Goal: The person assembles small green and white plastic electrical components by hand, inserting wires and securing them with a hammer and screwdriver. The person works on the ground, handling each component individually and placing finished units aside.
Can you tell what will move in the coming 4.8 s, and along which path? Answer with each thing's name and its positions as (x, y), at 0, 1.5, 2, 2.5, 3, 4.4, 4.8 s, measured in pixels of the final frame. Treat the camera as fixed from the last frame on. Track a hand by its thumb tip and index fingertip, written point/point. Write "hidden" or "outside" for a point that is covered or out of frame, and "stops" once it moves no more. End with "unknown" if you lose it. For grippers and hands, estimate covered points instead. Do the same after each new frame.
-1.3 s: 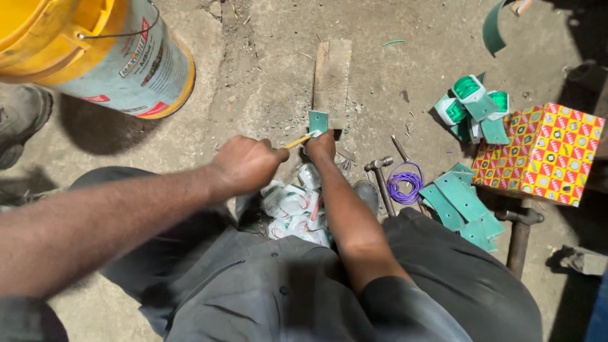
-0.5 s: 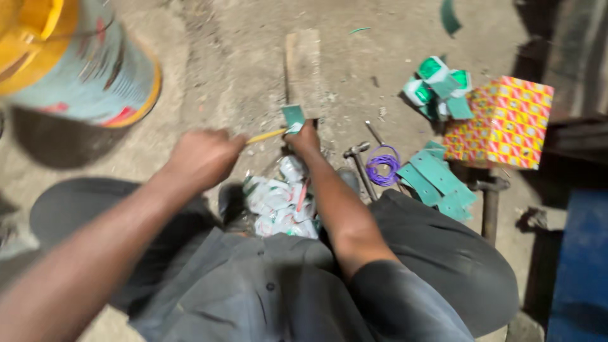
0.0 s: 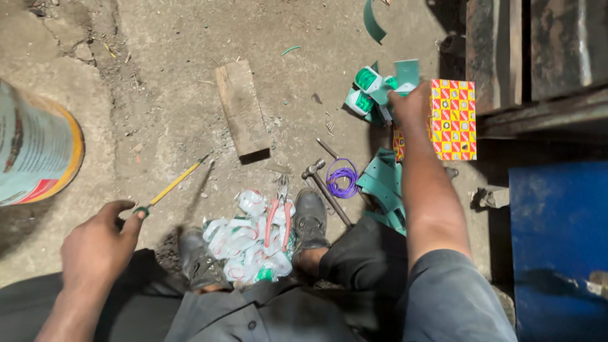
yellow screwdriver with green handle: (166, 191) (143, 193) (136, 216) stops
green and white lamp mounted on plate: (407, 79) (409, 92) stops
white lamp with green lens: hidden (252, 198) (227, 216) (201, 208) (202, 212) (254, 172) (241, 187)
clear plastic wrapper: hidden (252, 198) (228, 215) (202, 204) (201, 209) hidden hidden
left hand: (141, 216)/(129, 205) (146, 218)/(140, 207) (211, 212)/(201, 192) (184, 189)/(206, 198) (193, 184)/(201, 193) outside (224, 215)/(228, 211)
right hand: (388, 95)/(416, 83) (256, 181)/(268, 163) (235, 215)/(234, 208) (222, 207)/(215, 195) (207, 214)/(202, 194) (262, 173)/(256, 168) (252, 187)/(249, 172)

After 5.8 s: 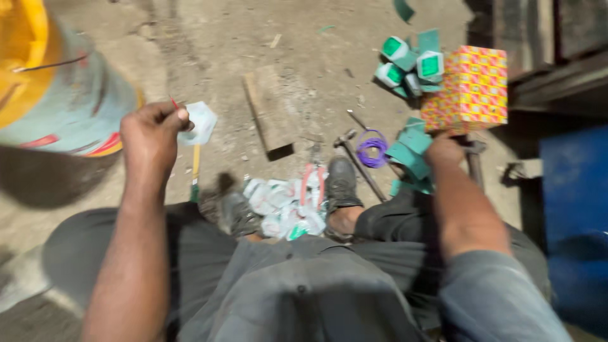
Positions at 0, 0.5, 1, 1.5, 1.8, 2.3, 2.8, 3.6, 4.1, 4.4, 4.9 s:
white lamp with green lens: (197, 123) (241, 170) (251, 170) (252, 174) (243, 180) (242, 176) (257, 182) (251, 196) (255, 195) (261, 193) (262, 194)
curved green plate with holes: hidden (299, 105) (239, 142) (236, 151) (240, 154) (246, 163) (263, 162) (252, 166) (263, 159) stops
left hand: (185, 109)/(183, 105) (241, 143)/(241, 136) (247, 161)/(244, 158) (250, 165)/(242, 162) (238, 159)/(238, 152) (241, 160)/(241, 148) (249, 165)/(255, 149) (250, 172)/(254, 145) (259, 166)/(259, 167) (256, 170)/(260, 173) (257, 172)/(260, 173)
right hand: (433, 149)/(449, 136) (323, 123)/(325, 106) (264, 161)/(262, 143) (258, 170)/(255, 150) (258, 171)/(256, 152) (259, 170)/(252, 149) (268, 155)/(273, 151) (263, 187)/(255, 143) (263, 182)/(258, 144) (273, 169)/(260, 145) (273, 169)/(258, 152)

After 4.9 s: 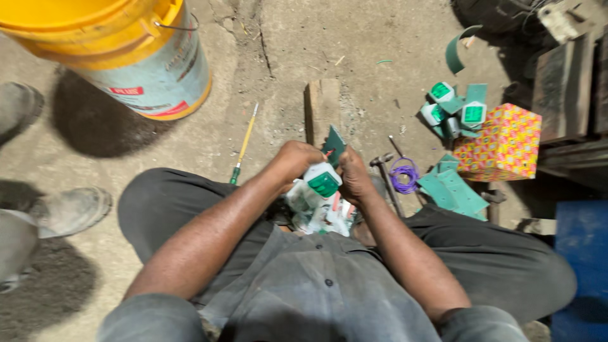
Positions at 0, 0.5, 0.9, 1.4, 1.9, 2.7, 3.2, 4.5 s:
white lamp with green lens: (322, 180) (314, 181) (315, 178) (313, 179) (316, 179) (324, 151) (315, 135) (312, 127)
curved green plate with holes: (334, 145) (327, 154) (324, 156) (324, 156) (320, 157) (339, 147) (327, 140) (322, 135)
left hand: (323, 159)/(324, 161) (320, 158)/(319, 161) (320, 156)/(318, 158) (318, 156)/(314, 149) (318, 158)/(317, 144) (325, 159)/(326, 132) (308, 127)/(324, 111) (317, 127)/(325, 124)
right hand: (346, 155)/(326, 143) (338, 167)/(322, 147) (336, 159)/(327, 152) (333, 156)/(326, 154) (331, 163)/(330, 157) (355, 140)/(352, 139) (351, 140)/(346, 138) (351, 137)/(340, 140)

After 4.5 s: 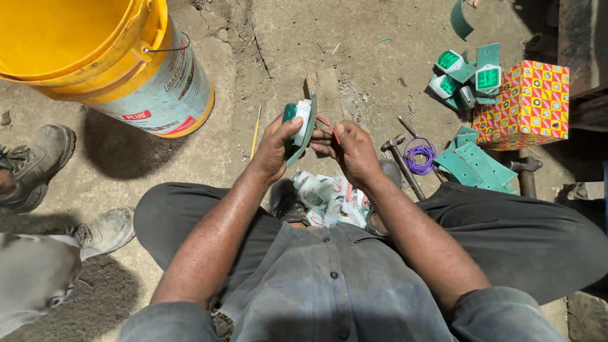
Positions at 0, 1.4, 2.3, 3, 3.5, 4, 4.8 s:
white lamp with green lens: (296, 122) (311, 125) (314, 136) (313, 134) (315, 132) (316, 135) (320, 137)
curved green plate with holes: (308, 128) (314, 133) (311, 145) (310, 148) (311, 149) (311, 149) (315, 157)
left hand: (299, 121)/(311, 117) (321, 151)/(305, 102) (313, 132)/(313, 115) (312, 134)/(315, 117) (316, 140)/(315, 117) (318, 142)/(315, 115) (322, 141)/(318, 117)
right hand: (339, 125)/(331, 130) (330, 142)/(341, 95) (317, 159)/(326, 119) (316, 157)/(325, 118) (318, 154)/(328, 116) (319, 155)/(328, 118) (330, 132)/(322, 126)

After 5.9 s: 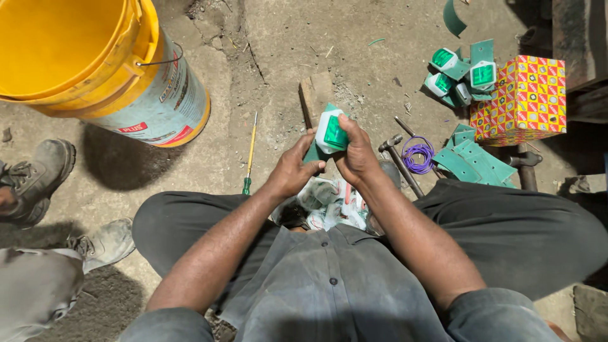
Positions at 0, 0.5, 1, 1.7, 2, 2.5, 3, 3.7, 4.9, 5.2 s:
white lamp with green lens: (333, 131) (328, 137) (325, 138) (323, 140) (323, 139) (323, 140) (323, 139) (322, 139) (332, 140) (331, 138)
curved green plate with holes: (320, 143) (321, 157) (321, 157) (321, 161) (322, 161) (321, 162) (322, 161) (319, 161) (324, 159) (323, 157)
left hand: (324, 165)/(320, 133) (317, 147)/(322, 136) (324, 170)/(317, 115) (309, 162)/(316, 124) (311, 163)/(316, 124) (309, 162)/(315, 125) (311, 161)/(315, 124) (311, 161)/(315, 124) (317, 160)/(316, 144) (323, 166)/(308, 138)
right hand: (344, 118)/(329, 120) (337, 125)/(315, 119) (324, 131)/(322, 120) (313, 141)/(318, 128) (311, 142)/(317, 128) (313, 142)/(315, 129) (315, 141)/(315, 128) (312, 139)/(311, 130) (328, 130)/(322, 130) (325, 133)/(321, 132)

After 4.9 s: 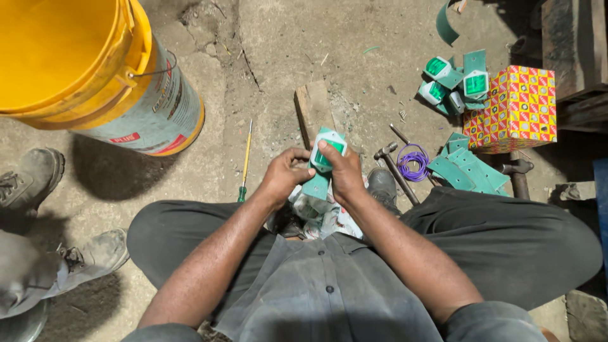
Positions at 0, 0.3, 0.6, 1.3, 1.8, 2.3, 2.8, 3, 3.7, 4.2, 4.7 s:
white lamp with green lens: (328, 152) (327, 150) (326, 154) (318, 158) (317, 157) (318, 155) (322, 152) (323, 153) (321, 160) (318, 166) (329, 163)
curved green plate with holes: (320, 171) (320, 169) (319, 169) (313, 179) (313, 180) (315, 177) (314, 172) (314, 171) (314, 180) (312, 185) (327, 182)
left hand: (314, 171)/(312, 155) (320, 177)/(305, 150) (323, 176)/(313, 130) (317, 182)/(312, 136) (318, 182)/(311, 135) (322, 178)/(307, 136) (313, 169)/(320, 166) (311, 166)/(315, 165) (314, 167)/(319, 168) (298, 183)/(295, 183) (278, 132)/(270, 141)
right hand: (324, 143)/(318, 142) (322, 145)/(317, 144) (319, 146)/(316, 142) (309, 155)/(307, 151) (308, 155)/(305, 149) (313, 150)/(309, 145) (324, 143)/(307, 140) (323, 145)/(308, 141) (326, 155)/(303, 149) (313, 159)/(307, 162) (318, 165)/(321, 162)

